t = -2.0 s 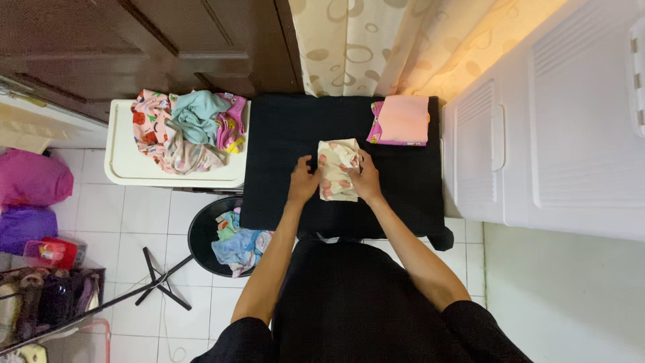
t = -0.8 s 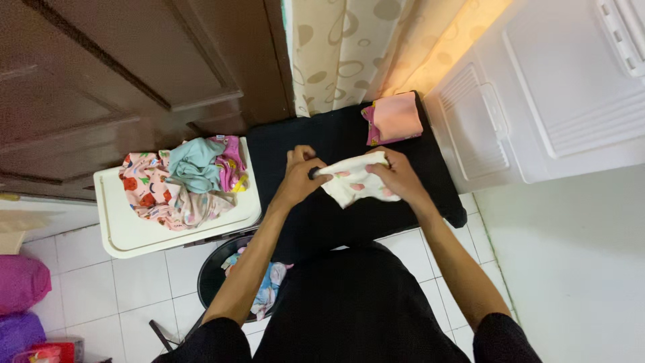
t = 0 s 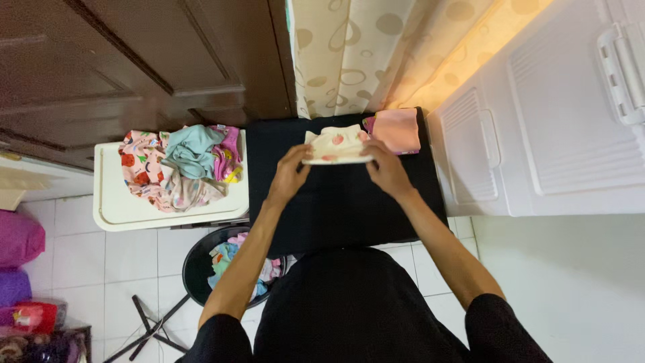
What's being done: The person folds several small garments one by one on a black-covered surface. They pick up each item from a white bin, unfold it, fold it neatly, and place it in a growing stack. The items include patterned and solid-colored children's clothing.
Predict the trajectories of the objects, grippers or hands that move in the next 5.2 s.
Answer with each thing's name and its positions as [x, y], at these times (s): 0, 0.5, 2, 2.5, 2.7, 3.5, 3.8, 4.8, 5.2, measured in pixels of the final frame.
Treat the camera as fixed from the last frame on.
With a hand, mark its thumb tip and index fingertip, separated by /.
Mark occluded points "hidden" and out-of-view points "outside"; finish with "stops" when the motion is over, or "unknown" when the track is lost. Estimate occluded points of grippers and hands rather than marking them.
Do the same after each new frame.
cream garment with pink spots: [338, 145] [352, 171] [361, 190] hidden hidden hidden hidden hidden hidden
stack of folded pink clothes: [395, 131] [395, 131] [367, 158] [346, 172] [346, 173] [402, 119] [403, 119] [412, 119] [412, 119]
left hand: [310, 164]/[312, 154] [335, 194]/[331, 179] [363, 151]/[340, 134] [343, 173]/[315, 162] [345, 167]/[312, 161] [393, 109]/[379, 100] [384, 117]/[369, 107] [299, 132]/[285, 115] [296, 129]/[282, 119]
right hand: [367, 163]/[364, 154] [384, 175]/[389, 168] [382, 148]/[390, 138] [353, 167]/[362, 162] [354, 163]/[368, 156] [420, 106]/[425, 103] [419, 106]/[432, 95] [337, 134]/[347, 110] [334, 127]/[347, 108]

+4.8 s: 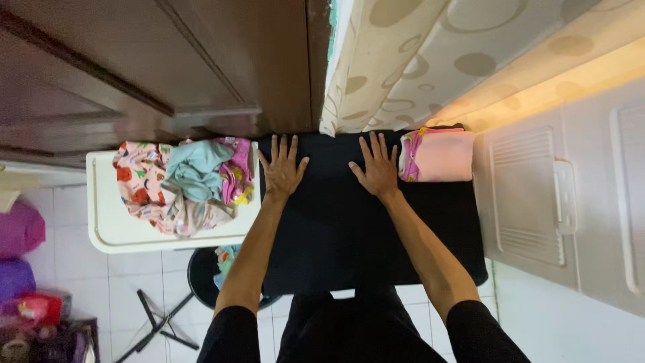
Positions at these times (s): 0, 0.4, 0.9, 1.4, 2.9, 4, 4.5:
pale patterned shirt with blue collar: [199, 216] [199, 216] [199, 216] [199, 216] [199, 216] [183, 208] [194, 215]
light teal garment: [197, 169] [197, 169] [197, 169] [197, 169] [197, 169] [192, 171] [183, 168]
left hand: [308, 159]/[293, 137] [304, 154]/[289, 140] [304, 159]/[284, 138] [338, 289]/[334, 250] [283, 251]/[260, 229] [187, 212]/[158, 200] [185, 208]/[179, 207]
right hand: [350, 164]/[363, 138] [347, 156]/[363, 135] [352, 163]/[366, 137] [383, 287]/[383, 253] [315, 239]/[313, 212] [205, 155]/[209, 151] [192, 145]/[198, 142]

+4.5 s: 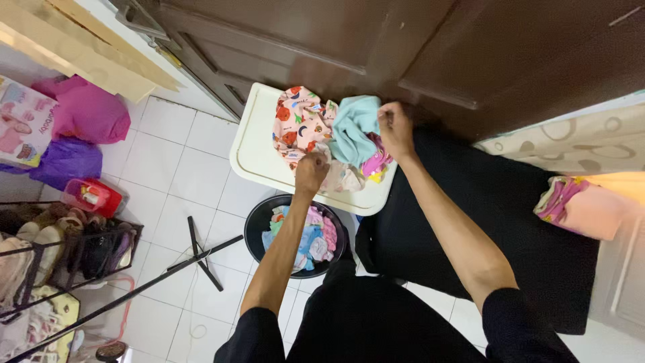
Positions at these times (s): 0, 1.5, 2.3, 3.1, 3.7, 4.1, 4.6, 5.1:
pale patterned shirt with blue collar: [338, 174] [543, 176] [641, 241] [593, 236] [596, 198] [572, 227] [485, 237] [472, 242]
light teal garment: [355, 129] [400, 156] stops
left hand: [328, 164]/[323, 161] [472, 115]/[463, 113] [548, 217]/[537, 192] [499, 191]/[511, 165] [556, 120]/[560, 123] [458, 193]/[473, 193] [399, 257]/[403, 254] [433, 174]/[425, 155]
right hand: [377, 112]/[382, 111] [618, 164]/[618, 158] outside outside outside [639, 277]/[642, 275] [526, 304]/[527, 302] [535, 219]/[536, 207]

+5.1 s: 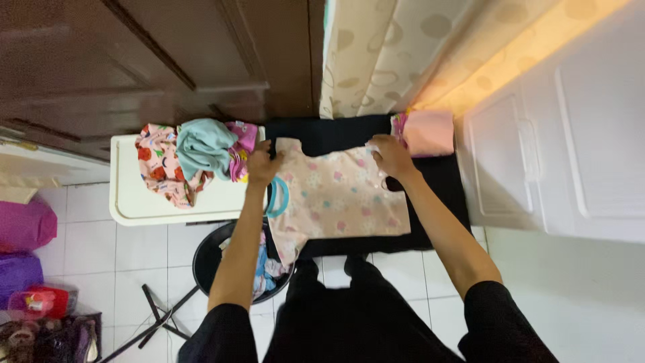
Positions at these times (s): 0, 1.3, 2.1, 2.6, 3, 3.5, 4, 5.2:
pale patterned shirt with blue collar: [336, 196] [337, 203] [339, 206] [337, 208] [337, 206] [346, 195] [342, 183] [348, 188]
left hand: [282, 152]/[268, 139] [272, 169]/[279, 160] [287, 226]/[287, 223] [288, 196]/[276, 179] [281, 192]/[276, 190] [280, 183]/[271, 172] [282, 178]/[265, 169] [297, 188]/[284, 186]
right hand: [373, 153]/[369, 142] [399, 198]/[395, 193] [398, 227]/[394, 222] [373, 209]/[369, 186] [382, 201]/[387, 194] [406, 185]/[403, 174] [397, 179]/[409, 163] [317, 213]/[316, 206]

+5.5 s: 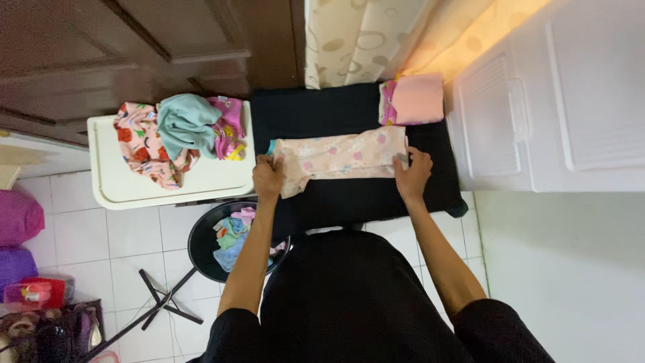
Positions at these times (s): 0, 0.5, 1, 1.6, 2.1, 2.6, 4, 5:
left hand: [280, 159]/[270, 162] [281, 158]/[268, 159] [307, 180]/[306, 173] [309, 162]/[308, 157] [319, 159]/[299, 139] [296, 164]/[286, 153] [289, 186]/[282, 185] [277, 192]/[284, 177]
right hand: [394, 160]/[404, 153] [402, 158]/[412, 152] [404, 163]/[415, 152] [371, 162]/[376, 143] [357, 162]/[366, 135] [366, 158]/[378, 130] [297, 168]/[301, 166] [303, 189]/[298, 181]

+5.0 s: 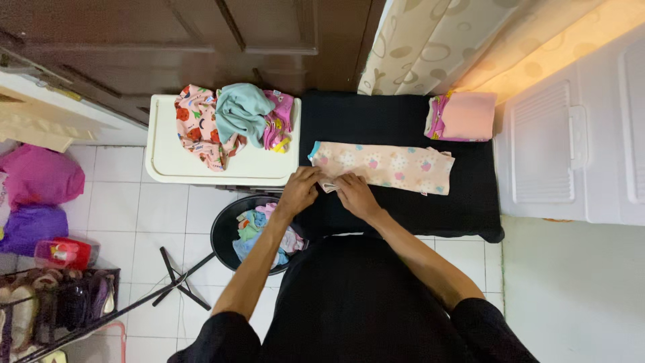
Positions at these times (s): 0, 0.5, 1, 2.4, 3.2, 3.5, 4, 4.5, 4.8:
pale patterned shirt with blue collar: [381, 167] [380, 169] [382, 172] [385, 171] [410, 170] stops
left hand: [313, 190]/[323, 177] [325, 181]/[320, 177] [324, 173]/[315, 169] [335, 165]/[321, 160] [385, 189]/[372, 164] [372, 175]/[367, 161] [365, 181]/[370, 166] [372, 184]/[375, 158] [370, 180]/[388, 159]
right hand: [338, 192]/[335, 183] [336, 176]/[333, 171] [341, 173]/[344, 167] [394, 180]/[408, 157] [383, 164]/[386, 148] [388, 164]/[391, 149] [388, 170]/[394, 155] stops

